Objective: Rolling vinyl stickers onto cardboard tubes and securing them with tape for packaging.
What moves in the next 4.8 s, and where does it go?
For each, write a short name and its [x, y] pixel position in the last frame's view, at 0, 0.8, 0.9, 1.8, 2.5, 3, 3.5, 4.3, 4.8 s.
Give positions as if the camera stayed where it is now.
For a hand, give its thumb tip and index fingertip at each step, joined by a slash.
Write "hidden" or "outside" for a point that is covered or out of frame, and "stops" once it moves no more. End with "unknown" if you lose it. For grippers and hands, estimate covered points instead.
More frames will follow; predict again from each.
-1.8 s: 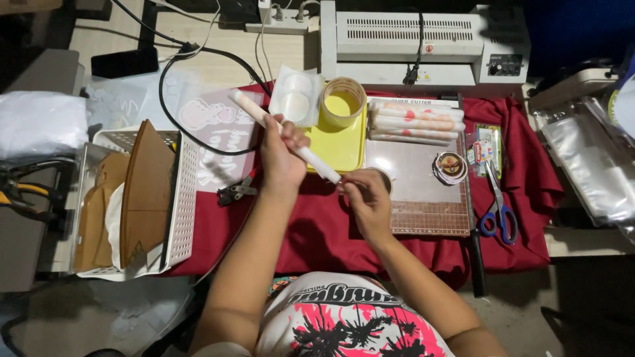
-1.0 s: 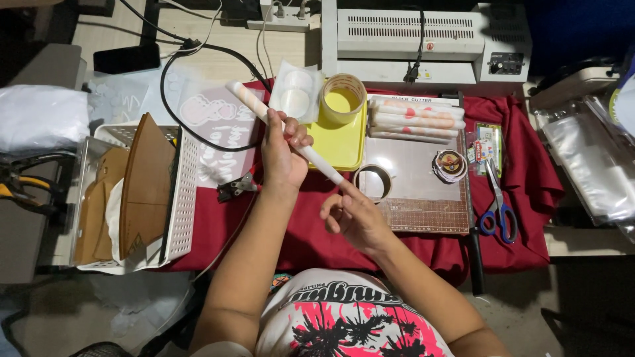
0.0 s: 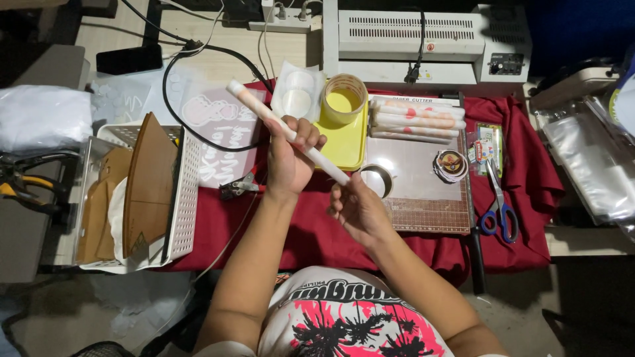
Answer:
rolled white vinyl sticker: [289, 133] [302, 143] [302, 143] [288, 140] [285, 133] [287, 132] [297, 128] [311, 145] [326, 193]
left hand: [264, 121]/[292, 130] [281, 109]/[295, 108] [279, 109]/[294, 107] [258, 105]/[278, 104] [266, 103]/[277, 99] [261, 105]/[282, 100] [279, 104]/[292, 103] [301, 133]/[312, 131] [291, 174]/[319, 173]
right hand: [358, 174]/[345, 186] [337, 198]/[337, 196] [333, 199]/[338, 199] [319, 208]/[324, 201] [315, 212]/[324, 195] [339, 217]/[315, 197] [360, 171]/[353, 165] [349, 187]/[345, 169] [390, 197]/[368, 181]

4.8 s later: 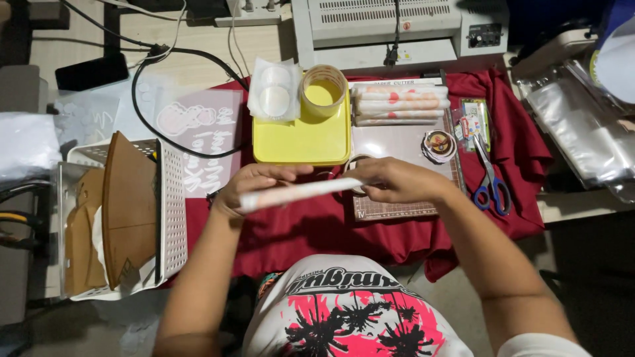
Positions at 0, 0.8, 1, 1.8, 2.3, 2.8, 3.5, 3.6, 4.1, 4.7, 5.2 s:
rolled white vinyl sticker: [301, 192] [333, 204] [335, 196] [357, 151] [366, 151] [368, 152] [366, 157] [366, 158] [352, 159] stops
beige masking tape roll: [361, 164] [367, 157] [368, 161] [372, 166] [376, 165] [377, 167] [376, 172] [376, 173] [364, 174] [366, 173] [370, 175]
blue-handled scissors: [490, 178] [490, 178] [490, 178] [490, 178] [490, 178] [490, 178] [490, 178] [490, 178] [486, 170] [535, 201] [454, 198]
left hand: [261, 178]/[291, 173] [345, 192]/[350, 199] [341, 189]/[349, 194] [359, 159]/[369, 153] [384, 170]/[383, 151] [381, 172]/[383, 146] [378, 174]/[381, 152] [378, 174]/[381, 153] [365, 169]/[367, 149] [368, 169]/[370, 146] [370, 174]/[374, 151]
right hand: [367, 188]/[343, 175] [376, 184]/[356, 173] [377, 175]/[363, 163] [385, 157]/[390, 156] [385, 155]/[391, 152] [388, 154]/[391, 151] [385, 154]/[394, 140] [385, 151]/[402, 132] [481, 193]/[500, 189] [525, 225]/[537, 216] [477, 233]/[470, 193]

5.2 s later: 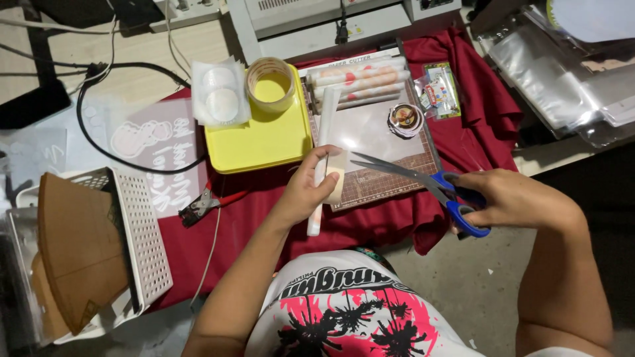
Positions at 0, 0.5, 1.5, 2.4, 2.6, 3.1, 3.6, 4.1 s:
right hand: [455, 225]/[446, 181] [454, 212]/[444, 170] [458, 205]/[447, 173] [460, 203]/[447, 172] [460, 202]/[446, 170] [461, 208]/[448, 172] [456, 203]/[443, 169] [455, 201]/[443, 170]

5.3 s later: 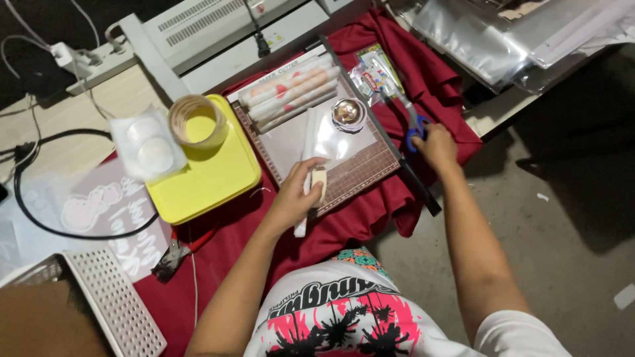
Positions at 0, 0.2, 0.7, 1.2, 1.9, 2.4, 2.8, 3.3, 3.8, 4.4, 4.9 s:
rolled white vinyl sticker: [307, 173] [322, 170] [325, 171] [326, 172] [324, 159] [326, 165] [296, 165] [284, 173] [279, 183] [253, 169] [247, 167]
beige masking tape roll: [319, 185] [334, 184] [337, 184] [337, 185] [330, 173] [339, 175] [359, 158] [341, 167] stops
left hand: [321, 184]/[322, 161] [335, 182]/[338, 159] [339, 184]/[340, 161] [339, 185]/[340, 162] [335, 181]/[335, 146] [339, 183]/[333, 148] [310, 172]/[299, 143] [299, 180]/[291, 151] [280, 189]/[276, 156] [259, 179]/[263, 165] [254, 180]/[247, 162]
right hand: [412, 140]/[425, 127] [406, 147]/[419, 132] [366, 156]/[363, 146] [348, 165]/[348, 154] [369, 151]/[369, 150] [338, 168]/[354, 141] [336, 162]/[340, 149] [313, 147]/[322, 118] [279, 132]/[298, 84] [275, 154]/[275, 153] [256, 167]/[261, 163]

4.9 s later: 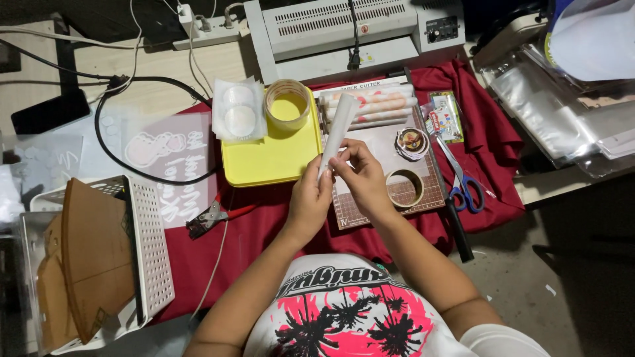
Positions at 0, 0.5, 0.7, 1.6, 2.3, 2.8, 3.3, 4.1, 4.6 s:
rolled white vinyl sticker: [328, 159] [336, 157] [342, 175] [388, 118] [375, 104] [372, 100] stops
left hand: [329, 172]/[327, 155] [331, 178]/[329, 161] [334, 181]/[347, 176] [325, 165]/[318, 148] [319, 161]/[313, 146] [318, 159]/[312, 148] [286, 157]/[284, 146] [214, 163]/[198, 147] [206, 157]/[205, 158]
right hand: [334, 162]/[338, 160] [332, 164]/[338, 148] [340, 170]/[328, 164] [379, 127]/[375, 113] [369, 108]/[365, 95] [342, 130]/[338, 117] [288, 139]/[282, 141] [278, 157]/[274, 147] [280, 156]/[276, 147]

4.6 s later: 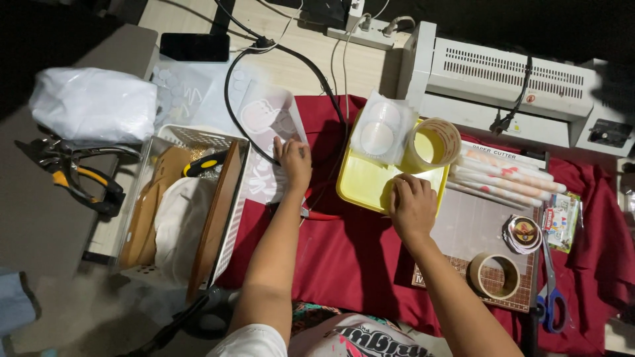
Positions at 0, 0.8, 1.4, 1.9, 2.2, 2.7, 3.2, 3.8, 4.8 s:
translucent vinyl sheet with white lettering: [270, 142] [277, 142] [277, 138] [277, 139] [271, 132] [221, 114] [266, 111] [425, 153] [405, 154]
left hand: [305, 146]/[304, 147] [313, 143]/[298, 136] [310, 140]/[297, 130] [306, 144]/[296, 130] [297, 144]/[292, 133] [264, 145]/[263, 146] [296, 155]/[294, 162] [428, 251]/[431, 225] [404, 214]/[408, 208]
right hand: [394, 190]/[396, 181] [394, 189]/[396, 180] [394, 190]/[395, 180] [394, 189]/[396, 181] [392, 190]/[395, 182] [392, 191]/[395, 183] [379, 194]/[393, 180] [446, 188]/[440, 177] [422, 231]/[430, 218]

